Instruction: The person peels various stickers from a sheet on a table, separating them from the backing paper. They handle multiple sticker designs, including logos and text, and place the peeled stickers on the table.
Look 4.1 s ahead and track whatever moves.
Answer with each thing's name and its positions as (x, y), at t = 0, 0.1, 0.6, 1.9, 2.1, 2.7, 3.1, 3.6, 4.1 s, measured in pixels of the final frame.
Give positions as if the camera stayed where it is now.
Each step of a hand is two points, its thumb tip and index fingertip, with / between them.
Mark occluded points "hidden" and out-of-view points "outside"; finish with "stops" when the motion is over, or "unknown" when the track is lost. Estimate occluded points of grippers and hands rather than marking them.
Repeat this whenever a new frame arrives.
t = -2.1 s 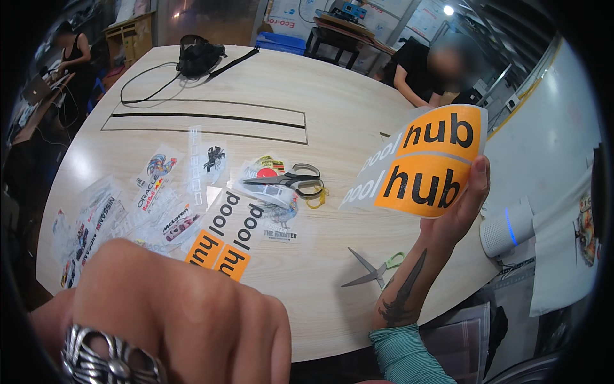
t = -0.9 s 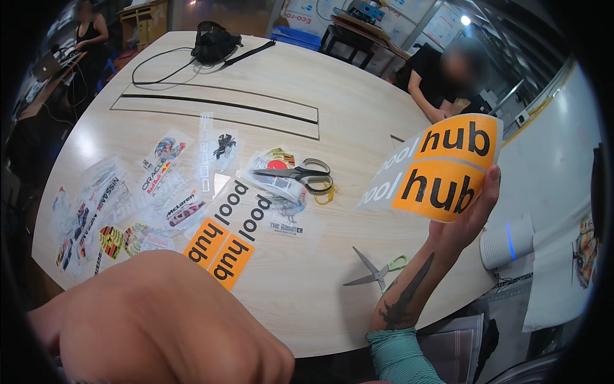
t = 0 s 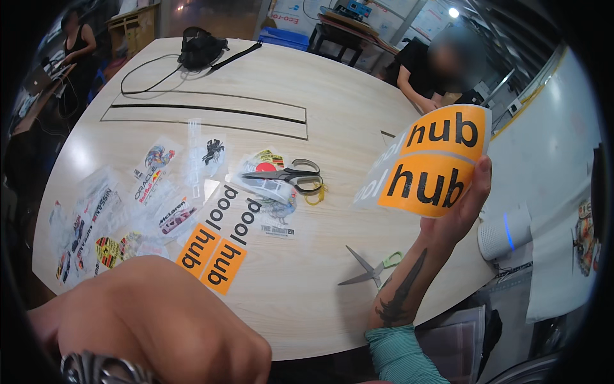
pool hub sticker sheet with white lettering: (411, 158) (410, 157) (406, 156) (332, 115) (336, 117) (337, 113) (362, 101) (361, 105) (350, 99)
right hand: (483, 161)/(464, 145) (481, 160)/(462, 141) (488, 156)/(465, 139) (449, 151)/(441, 141) (450, 149)/(446, 137) (448, 150)/(442, 138) (450, 147)/(445, 136) (453, 143)/(448, 134) (449, 146)/(446, 136)

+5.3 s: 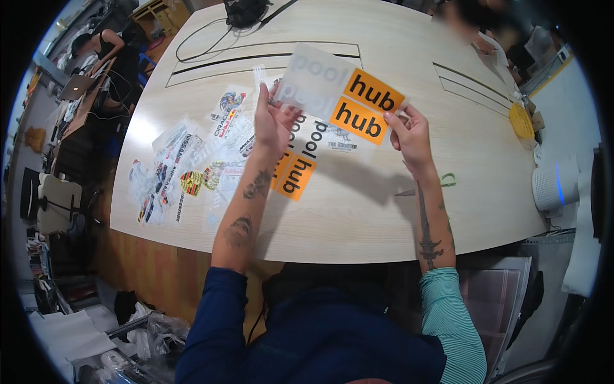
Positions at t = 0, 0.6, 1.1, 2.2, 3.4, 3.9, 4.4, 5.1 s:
pool hub sticker sheet with white lettering: (336, 93) (354, 109) (351, 124) (344, 126) (344, 133) (341, 135) (333, 141) (324, 142)
left hand: (272, 87)/(292, 84) (338, 145)/(339, 136) (342, 151)/(338, 138) (341, 154)/(334, 138) (344, 151)/(334, 131) (340, 144)/(332, 136) (333, 140)/(333, 138) (316, 131)/(315, 120)
right hand: (387, 113)/(385, 107) (365, 144)/(365, 135) (360, 147)/(358, 139) (352, 153)/(352, 138) (354, 162)/(365, 123) (353, 165)/(365, 120) (353, 173)/(360, 123) (347, 174)/(350, 135)

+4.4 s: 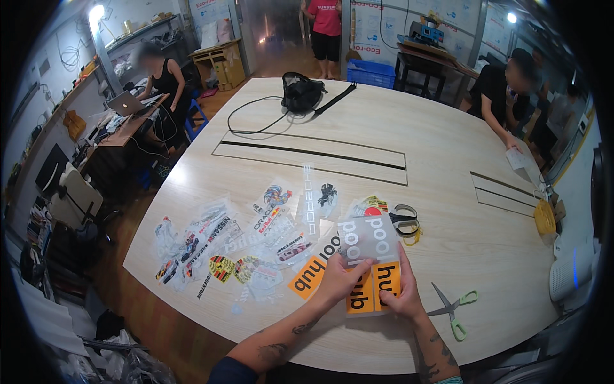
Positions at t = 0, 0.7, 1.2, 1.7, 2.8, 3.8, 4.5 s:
pool hub sticker sheet with white lettering: (370, 260) (361, 259) (353, 245) (360, 263) (341, 251) (367, 239) (377, 252)
left hand: (371, 261)/(370, 256) (355, 249)/(356, 236) (341, 243)/(345, 229) (365, 292)/(370, 239) (313, 238)/(341, 224) (371, 269)/(363, 249) (378, 266)/(371, 253)
right hand: (384, 293)/(398, 244) (378, 293)/(386, 254) (384, 276)/(383, 268) (380, 283)/(373, 275) (379, 300)/(386, 253) (383, 272)/(379, 265) (391, 273)/(390, 261)

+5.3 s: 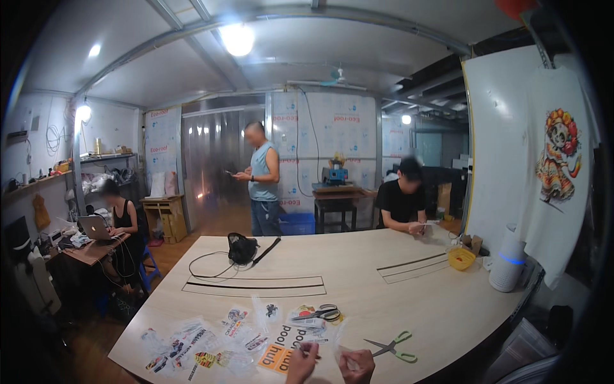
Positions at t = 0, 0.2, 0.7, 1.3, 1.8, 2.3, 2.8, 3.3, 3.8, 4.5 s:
pool hub sticker sheet with white lettering: (342, 344) (323, 366) outside (135, 328) (172, 304) (203, 340) (275, 315) (319, 328) (314, 337) (324, 335)
left hand: (315, 348)/(312, 348) (318, 378)/(317, 373) (268, 379)/(255, 362) (167, 309)/(154, 282) (226, 312)/(217, 293) (225, 315)/(215, 294) (283, 342)/(267, 326) (321, 341)/(314, 320) (312, 343)/(298, 317) (320, 347)/(296, 321)
right hand: (339, 358)/(342, 353) outside (392, 376)/(394, 355) outside/(374, 354) (362, 351)/(357, 322) (369, 343)/(362, 313) (384, 325)/(385, 311) (334, 338)/(329, 335) (332, 349)/(326, 344) (332, 346)/(327, 344)

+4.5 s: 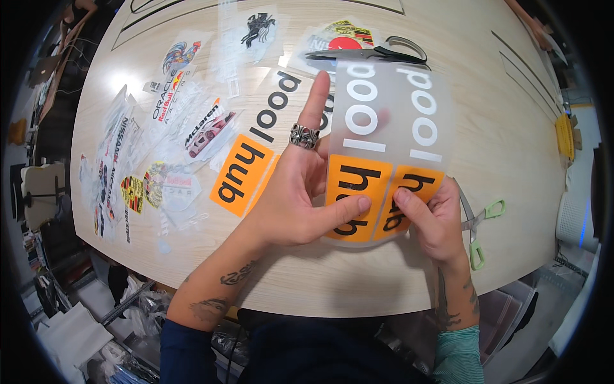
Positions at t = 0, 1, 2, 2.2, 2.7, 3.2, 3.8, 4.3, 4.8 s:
pool hub sticker sheet with white lettering: (389, 156) (451, 163) (450, 131) (461, 135) (444, 138) (471, 181) (393, 262) (445, 228) (447, 176)
pool hub sticker sheet with black lettering: (264, 142) (264, 142) (262, 201) (265, 266) (278, 331) (298, 297) (292, 311) (309, 293) (400, 216)
left hand: (367, 205)/(315, 78) (420, 238)/(362, 128) (327, 249)/(301, 195) (316, 308)/(297, 261) (288, 327)/(284, 332) (329, 243)/(309, 243) (351, 265)/(325, 266) (365, 240)/(363, 234) (401, 195)/(398, 126)
right hand: (397, 197)/(383, 176) (450, 205)/(446, 158) (471, 149)/(458, 129) (477, 153)/(465, 130) (476, 157)/(460, 126) (501, 218)/(471, 146) (405, 240)/(394, 194) (405, 209)/(402, 186) (431, 166)/(430, 168)

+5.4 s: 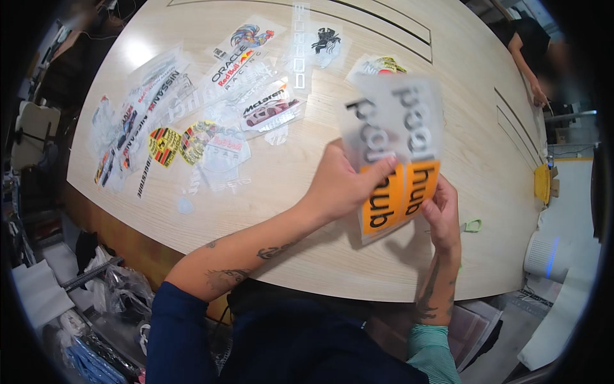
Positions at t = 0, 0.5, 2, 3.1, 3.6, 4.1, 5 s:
pool hub sticker sheet with white lettering: (398, 158) (401, 128) (401, 156) (406, 161) stops
pool hub sticker sheet with black lettering: (391, 158) (410, 131) (401, 156) (406, 159) stops
left hand: (396, 161)/(393, 146) (362, 127)/(355, 102) (372, 146)/(370, 131) (373, 146)/(371, 142) (375, 145)/(374, 141) stops
right hand: (421, 193)/(414, 176) (460, 171)/(457, 169) (442, 177)/(455, 164) (446, 177)/(439, 169) (452, 173)/(442, 170) (459, 173)/(444, 167) (461, 174)/(445, 170)

